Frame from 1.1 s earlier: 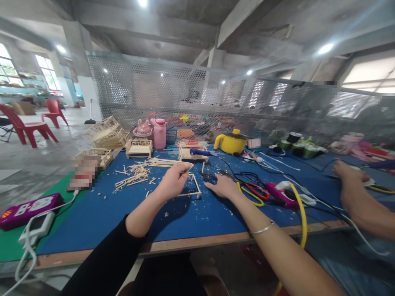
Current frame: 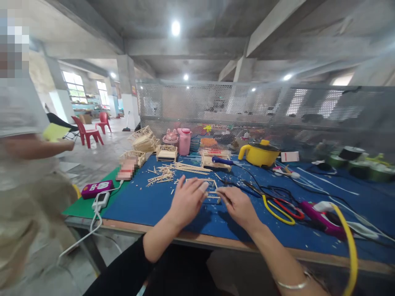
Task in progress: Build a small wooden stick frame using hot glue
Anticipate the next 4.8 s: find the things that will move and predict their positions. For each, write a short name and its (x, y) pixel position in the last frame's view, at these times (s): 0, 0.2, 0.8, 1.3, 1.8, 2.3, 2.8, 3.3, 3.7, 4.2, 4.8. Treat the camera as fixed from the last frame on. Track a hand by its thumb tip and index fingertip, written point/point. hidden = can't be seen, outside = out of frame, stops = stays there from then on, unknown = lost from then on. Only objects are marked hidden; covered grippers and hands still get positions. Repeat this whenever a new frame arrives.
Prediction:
thin wooden stick: (212, 193) (210, 199) (211, 209) (211, 207) (216, 196) (217, 202) (207, 194) (209, 196) stops
scissors with yellow and red handles: (273, 206) (273, 206) (269, 204) (265, 197) (239, 196) (237, 208) (239, 212) (238, 210) (232, 209) (235, 209) (236, 208)
left hand: (203, 193)/(207, 185) (205, 203)/(208, 202) (207, 212)/(211, 215) (207, 210)/(210, 217) (218, 200)/(222, 211) (220, 207)/(225, 216) (205, 197)/(212, 200) (208, 200)/(210, 208) stops
right hand: (217, 193)/(214, 192) (218, 203)/(213, 197) (276, 204)/(272, 204) (268, 199)/(267, 202) (249, 205)/(239, 207) (219, 210)/(219, 192) (225, 212)/(226, 193) (226, 205)/(227, 197) (219, 207)/(224, 197) (223, 207)/(224, 196) (224, 208)/(227, 197)

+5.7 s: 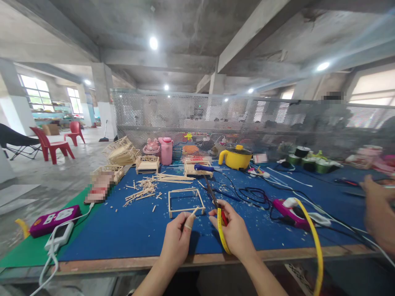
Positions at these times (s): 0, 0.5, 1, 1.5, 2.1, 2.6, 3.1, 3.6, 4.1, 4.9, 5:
thin wooden stick: (194, 212) (194, 211) (193, 212) (193, 213) (195, 218) (195, 213) (194, 218) (193, 222) (197, 215) (158, 196) (157, 196)
scissors with yellow and red handles: (219, 216) (217, 215) (218, 216) (219, 232) (218, 234) (218, 231) (217, 234) (216, 236) (241, 222) (246, 218) (249, 218)
left hand: (193, 216)/(197, 224) (192, 216)/(196, 224) (193, 216)/(197, 224) (192, 216)/(197, 219) (194, 221)/(199, 220) (193, 218)/(197, 219) (193, 221)/(197, 220) (192, 221)/(193, 235) (191, 221)/(201, 214) (158, 209)/(162, 196) (156, 210)/(160, 197)
right hand: (209, 216)/(212, 203) (210, 219)/(211, 205) (210, 217)/(212, 203) (209, 236)/(209, 217) (206, 237)/(207, 220) (206, 228)/(207, 225) (204, 237)/(205, 215) (203, 248)/(203, 216) (237, 223)/(240, 214) (243, 221)/(250, 218) (245, 220)/(251, 220)

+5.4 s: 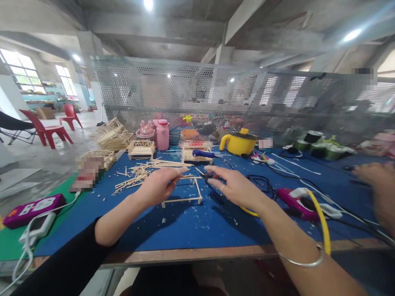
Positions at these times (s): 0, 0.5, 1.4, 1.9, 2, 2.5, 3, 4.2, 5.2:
thin wooden stick: (184, 177) (179, 191) (180, 198) (179, 198) (180, 198) (178, 196) (178, 197) (189, 196) (190, 195)
thin wooden stick: (182, 173) (175, 178) stops
left hand: (176, 178)/(187, 170) (155, 167)/(156, 164) (166, 194)/(163, 182) (166, 195)/(159, 179) (166, 195)/(159, 179) (164, 191)/(159, 182) (165, 192)/(158, 192) (181, 201)/(191, 196) (180, 198)/(185, 190)
right hand: (211, 178)/(205, 169) (197, 189)/(195, 191) (199, 196)/(197, 199) (197, 196)/(194, 197) (198, 196)/(194, 197) (194, 196)/(194, 197) (196, 199)/(193, 196) (194, 200)/(192, 197) (194, 196)/(195, 199)

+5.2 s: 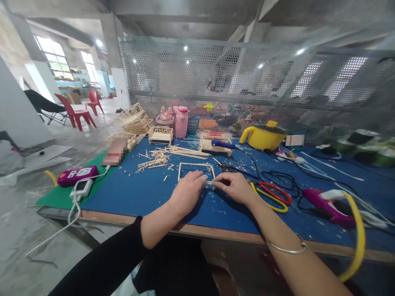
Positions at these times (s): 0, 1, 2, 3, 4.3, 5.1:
thin wooden stick: (209, 182) (197, 185) (197, 184) (196, 183) (204, 184) (206, 184)
left hand: (199, 183)/(204, 177) (186, 183)/(184, 184) (184, 184)/(183, 184) (181, 183)/(183, 182) (194, 188)/(196, 182) (195, 188)/(197, 189)

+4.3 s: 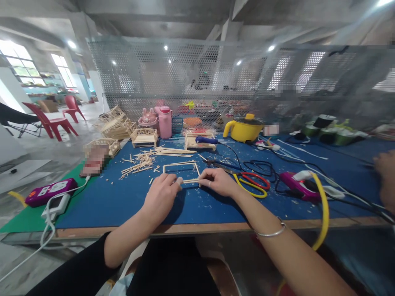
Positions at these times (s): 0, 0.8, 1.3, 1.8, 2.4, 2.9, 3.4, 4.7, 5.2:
thin wooden stick: (189, 181) (192, 180) (192, 181) (193, 182) (161, 137) (164, 157) (168, 158) stops
blue hot glue gun: (206, 140) (206, 140) (206, 140) (206, 140) (204, 140) (207, 134) hidden (220, 169) (221, 168)
left hand: (179, 186)/(181, 180) (180, 186)/(184, 187) (186, 191)/(186, 183) (180, 185)/(184, 188) (160, 147)/(162, 151) (168, 163)/(167, 167) (169, 164)/(168, 169) stops
right hand: (199, 182)/(200, 184) (205, 179)/(201, 181) (199, 181)/(198, 181) (200, 182)/(198, 182) (204, 149)/(204, 140) (208, 137)/(208, 137) unknown

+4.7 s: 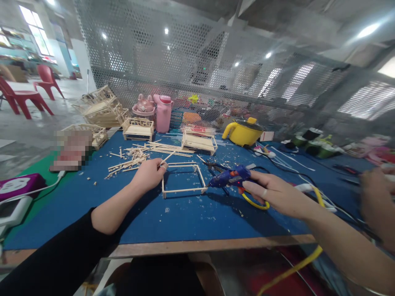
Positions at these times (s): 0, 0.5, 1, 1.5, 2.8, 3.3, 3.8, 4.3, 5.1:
thin wooden stick: (168, 157) (168, 157) (168, 156) (167, 156) (164, 156) (165, 156) (163, 151) (179, 158) (186, 188)
blue hot glue gun: (231, 178) (232, 176) (236, 173) (240, 169) (188, 176) (210, 160) (202, 138) (209, 136) (217, 142)
left hand: (166, 165)/(164, 172) (166, 165)/(164, 172) (166, 164)/(163, 173) (166, 163)/(162, 172) (166, 164)/(163, 172) (167, 163)/(163, 171) (158, 154)/(162, 159) (166, 160)/(172, 152) (159, 194)/(160, 186)

